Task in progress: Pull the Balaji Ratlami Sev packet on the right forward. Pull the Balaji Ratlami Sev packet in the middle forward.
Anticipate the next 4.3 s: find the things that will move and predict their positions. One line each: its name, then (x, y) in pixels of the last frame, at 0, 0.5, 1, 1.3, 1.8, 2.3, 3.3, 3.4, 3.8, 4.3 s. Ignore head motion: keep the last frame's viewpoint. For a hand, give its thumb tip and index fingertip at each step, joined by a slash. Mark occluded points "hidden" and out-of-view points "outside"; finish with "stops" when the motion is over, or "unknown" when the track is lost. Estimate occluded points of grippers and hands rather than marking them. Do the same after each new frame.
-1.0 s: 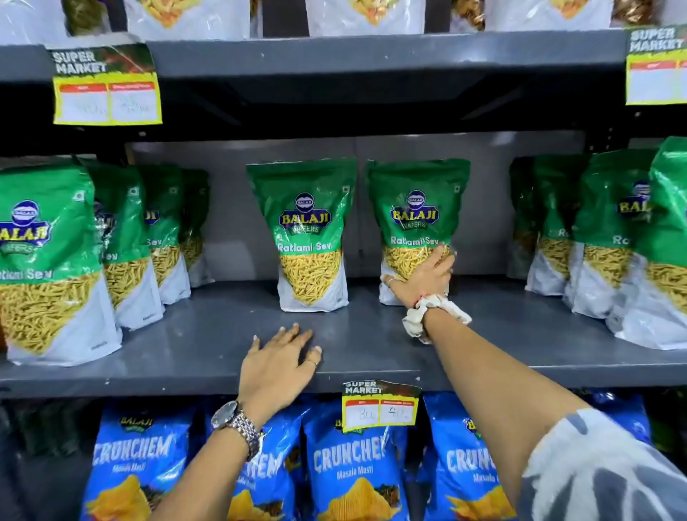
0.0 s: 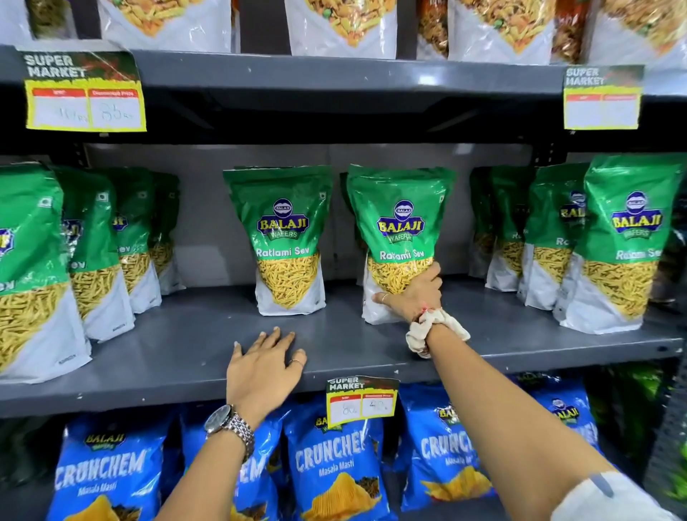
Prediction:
green Balaji Ratlami Sev packet: (400, 243) (417, 251) stops
green Balaji Ratlami Sev packet: (284, 241) (284, 241) (284, 241) (284, 241) (284, 241) (284, 241) (278, 240) (271, 241) (263, 252) (259, 265)
left hand: (301, 347)/(293, 327) (301, 348)/(294, 327) (303, 348)/(294, 328) (303, 348)/(294, 328) (305, 352)/(293, 330) (205, 359)/(204, 337) (192, 357)/(204, 334) stops
right hand: (373, 296)/(430, 265) (388, 318)/(453, 277) (386, 320)/(458, 279) (388, 319)/(462, 281) (388, 316)/(466, 286) (328, 318)/(347, 283) (248, 293)/(309, 271) (241, 298)/(300, 275) (230, 322)/(308, 280) (221, 344)/(313, 293)

